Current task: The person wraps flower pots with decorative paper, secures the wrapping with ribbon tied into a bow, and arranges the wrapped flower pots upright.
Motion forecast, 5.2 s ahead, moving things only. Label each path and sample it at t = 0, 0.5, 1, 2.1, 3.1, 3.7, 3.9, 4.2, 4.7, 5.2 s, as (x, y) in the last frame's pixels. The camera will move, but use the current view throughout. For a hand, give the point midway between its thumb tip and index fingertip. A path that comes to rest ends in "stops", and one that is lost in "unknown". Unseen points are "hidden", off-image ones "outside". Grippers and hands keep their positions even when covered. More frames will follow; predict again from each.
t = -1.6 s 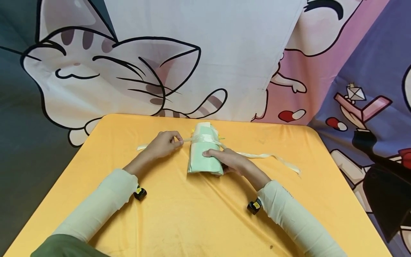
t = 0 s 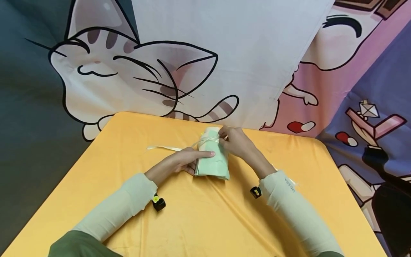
cream satin ribbon: (213, 139) (212, 141) (214, 141) (214, 142) (218, 143) (219, 145) stops
left hand: (210, 160) (210, 160) (210, 161) (210, 159) (210, 160) (209, 160) (210, 160) (209, 160) (208, 160) (208, 144)
right hand: (219, 137) (216, 142) (220, 139) (223, 147) (223, 140) (230, 149) (238, 156) (239, 158) (247, 149) (246, 150)

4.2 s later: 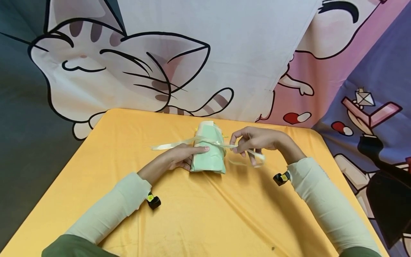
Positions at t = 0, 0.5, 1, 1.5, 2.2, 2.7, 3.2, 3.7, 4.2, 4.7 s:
left hand: (205, 156) (204, 155) (203, 140) (192, 143) (181, 146) (193, 137) (191, 143) (193, 136) (206, 132) (206, 136)
right hand: (235, 153) (243, 143) (242, 144) (240, 154) (244, 157) (226, 150) (230, 151) (228, 154) stops

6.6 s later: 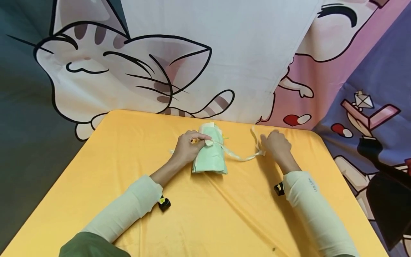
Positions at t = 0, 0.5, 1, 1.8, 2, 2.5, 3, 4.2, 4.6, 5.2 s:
cream satin ribbon: (214, 144) (214, 144) (211, 142) (211, 138) (210, 139) (209, 139) (207, 138) (203, 139) stops
left hand: (208, 140) (209, 140) (209, 140) (208, 135) (206, 133) (206, 137) (203, 134) (151, 137) (189, 140) (184, 134)
right hand: (266, 138) (252, 128) (209, 127) (209, 138) (208, 137) (211, 138) stops

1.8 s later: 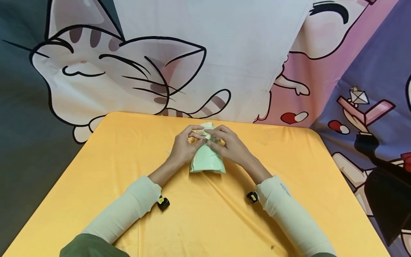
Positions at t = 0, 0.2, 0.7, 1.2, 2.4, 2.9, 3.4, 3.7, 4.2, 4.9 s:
cream satin ribbon: (207, 138) (207, 138) (206, 139) (204, 138) (200, 139) (200, 141) (199, 139) (201, 140) (211, 147) (202, 145)
left hand: (205, 135) (203, 133) (202, 137) (200, 134) (148, 138) (186, 140) (181, 134) (191, 145) (211, 164) (200, 139)

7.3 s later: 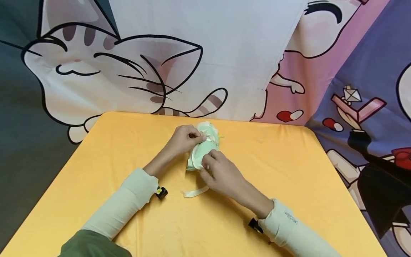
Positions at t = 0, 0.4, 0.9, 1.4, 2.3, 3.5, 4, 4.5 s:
right hand: (203, 171) (225, 155) (220, 167) (221, 179) (232, 147) (208, 139) (207, 139) (206, 135)

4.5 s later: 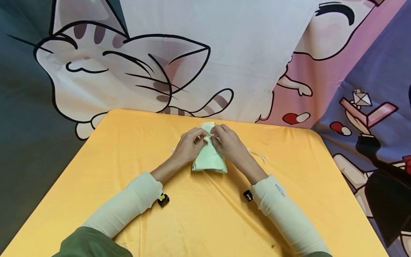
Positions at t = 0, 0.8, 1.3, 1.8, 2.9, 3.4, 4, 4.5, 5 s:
flower pot wrapped in mint green paper: (209, 149) (209, 149) (209, 149) (209, 149) (209, 149) (209, 149) (210, 148) (212, 140) (217, 121)
left hand: (208, 139) (207, 140) (207, 141) (207, 141) (199, 140) (199, 141) (209, 141) (212, 133) (211, 124)
right hand: (211, 136) (212, 140) (213, 132) (216, 138) (233, 147) (234, 148) (214, 148) (215, 139) (221, 127)

